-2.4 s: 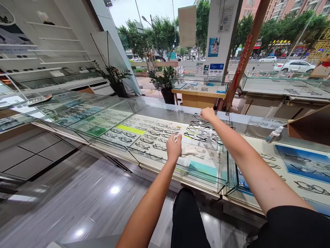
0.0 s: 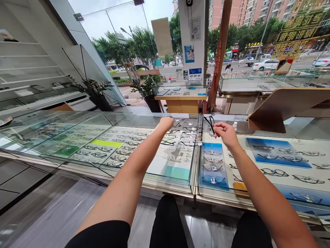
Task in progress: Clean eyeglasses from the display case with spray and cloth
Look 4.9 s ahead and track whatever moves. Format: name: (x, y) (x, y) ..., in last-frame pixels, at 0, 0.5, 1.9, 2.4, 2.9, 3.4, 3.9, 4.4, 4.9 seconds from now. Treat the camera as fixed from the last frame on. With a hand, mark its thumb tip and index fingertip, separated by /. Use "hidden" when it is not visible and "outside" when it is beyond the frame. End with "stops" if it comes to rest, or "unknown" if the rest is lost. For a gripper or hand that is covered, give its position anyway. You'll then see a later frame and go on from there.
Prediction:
black half-rim eyeglasses: (210, 124) (211, 123) (208, 124) (219, 121) (215, 123) (222, 121) (239, 124) (268, 113) (274, 115)
beige cleaning cloth: hidden hidden (193, 148) (195, 132) (198, 133) (201, 135) (204, 138) (222, 162) (222, 159)
small white spray bottle: (235, 127) (235, 127) (235, 127) (235, 127) (235, 127) (235, 127) (235, 127) (235, 127) (224, 124)
left hand: (172, 127)/(171, 125) (177, 122)/(176, 123) (195, 122)/(193, 127) (203, 128)/(203, 124) (209, 134)/(212, 131) (209, 134)/(210, 135) (217, 138)/(210, 125) (231, 141)/(224, 129) (227, 127)/(225, 126)
right hand: (212, 127)/(213, 127) (213, 126)/(214, 126) (217, 128)/(219, 131) (223, 123)/(222, 123) (220, 125)/(218, 126) (226, 123)/(224, 125) (249, 114)/(246, 118) (275, 111)/(268, 116) (278, 116)/(264, 123)

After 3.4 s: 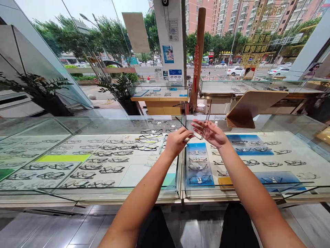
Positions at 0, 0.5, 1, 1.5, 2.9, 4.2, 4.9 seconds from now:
black half-rim eyeglasses: (204, 121) (219, 123) (242, 112) (246, 114) (208, 121) (211, 120) (213, 118)
beige cleaning cloth: (185, 137) (189, 139) (207, 161) (207, 159) (207, 159) (207, 159) (203, 156)
small white spray bottle: (217, 127) (217, 127) (217, 127) (211, 124) (191, 128) (192, 132) (192, 134)
left hand: (193, 135)/(194, 136) (201, 139)/(193, 126) (214, 139)/(206, 129) (209, 127)/(207, 126) (196, 126)/(191, 130) (195, 136)/(190, 129) (202, 147)/(205, 147)
right hand: (208, 123)/(206, 125) (227, 114)/(225, 117) (247, 110)/(242, 115) (250, 115)/(240, 121) (206, 122)/(204, 124) (213, 117)/(210, 120) (216, 116)/(214, 119)

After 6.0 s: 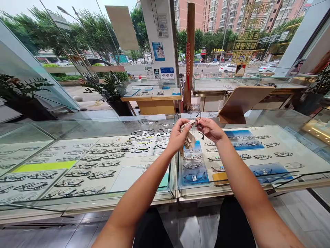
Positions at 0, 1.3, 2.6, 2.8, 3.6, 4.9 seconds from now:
black half-rim eyeglasses: (197, 124) (193, 124) (193, 125) (192, 125) (192, 124) (189, 124)
left hand: (191, 123)/(190, 124) (182, 117)/(180, 119) (191, 126)/(187, 123) (191, 125)/(185, 125) (190, 124)/(188, 121) (191, 123)/(187, 125)
right hand: (199, 121)/(197, 122) (198, 127)/(195, 128) (194, 129)/(193, 132) (193, 131)/(193, 135) (195, 127)/(194, 131) (191, 129)/(191, 135)

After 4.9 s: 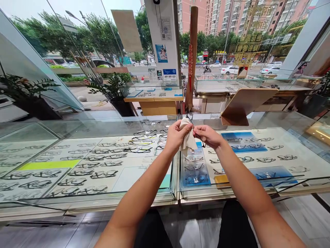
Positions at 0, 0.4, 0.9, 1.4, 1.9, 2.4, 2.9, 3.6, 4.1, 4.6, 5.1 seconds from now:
black half-rim eyeglasses: (192, 125) (193, 125) (191, 126) (191, 125) (190, 124) (201, 119) (193, 114) (185, 113) (197, 117) (198, 120) (199, 120)
beige cleaning cloth: (187, 136) (189, 134) (187, 136) (188, 135) (189, 136) (199, 146) (191, 136) (185, 131) (191, 139) (193, 139) (194, 142)
left hand: (194, 124)/(189, 126) (194, 128)/(193, 123) (192, 124)/(188, 126) (193, 125)/(190, 122) (185, 119)/(186, 126) (198, 128)/(197, 136) (195, 126)/(192, 128) (190, 121)/(187, 126) (196, 127)/(197, 128) (199, 128)/(197, 129) (193, 123)/(194, 131)
right hand: (194, 130)/(194, 136) (196, 128)/(196, 133) (192, 132)/(191, 138) (194, 130)/(195, 136) (191, 134)/(191, 138) (202, 120)/(201, 125) (195, 125)/(196, 134) (191, 130)/(191, 133) (195, 124)/(188, 127) (197, 123)/(193, 124) (198, 124)/(194, 124)

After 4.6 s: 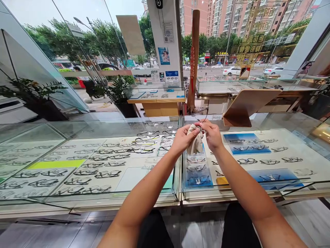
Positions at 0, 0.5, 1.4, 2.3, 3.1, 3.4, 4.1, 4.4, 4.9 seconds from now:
black half-rim eyeglasses: (201, 121) (201, 121) (196, 119) (200, 123) (190, 76) (191, 78) stops
beige cleaning cloth: (195, 140) (196, 143) (204, 169) stops
left hand: (201, 129)/(199, 130) (195, 124)/(197, 132) (200, 132)/(191, 116) (195, 125)/(184, 111) (184, 88)/(160, 68) (187, 90)/(165, 70) (187, 90)/(168, 72) (185, 90)/(167, 71) (182, 91)/(165, 72)
right hand: (200, 124)/(196, 125) (200, 125)/(197, 125) (205, 129)/(207, 136) (216, 118)/(222, 127) (207, 91)/(220, 67) (206, 92)/(217, 67) (211, 88)/(215, 72) stops

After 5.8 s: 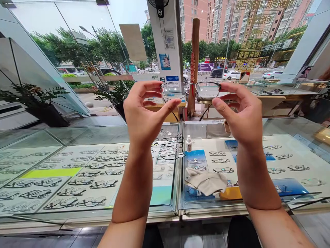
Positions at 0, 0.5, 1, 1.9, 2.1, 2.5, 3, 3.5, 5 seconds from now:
black half-rim eyeglasses: (191, 91) (192, 87) (193, 86) (199, 90) (200, 91) (199, 91) (197, 91) (199, 84) (168, 113)
left hand: (183, 101)/(165, 85) (184, 101)/(166, 79) (183, 99)/(165, 75) (194, 109)/(166, 80) (192, 109)/(166, 80) (192, 104)/(169, 81) (189, 100)/(171, 78) (179, 93)/(176, 80) (122, 129)/(123, 132)
right hand: (214, 101)/(218, 85) (211, 101)/(221, 81) (209, 103)/(223, 79) (235, 85)/(235, 85) (235, 86)/(234, 86) (232, 89)/(230, 86) (232, 88)/(228, 88) (227, 93)/(223, 87) (176, 124)/(176, 125)

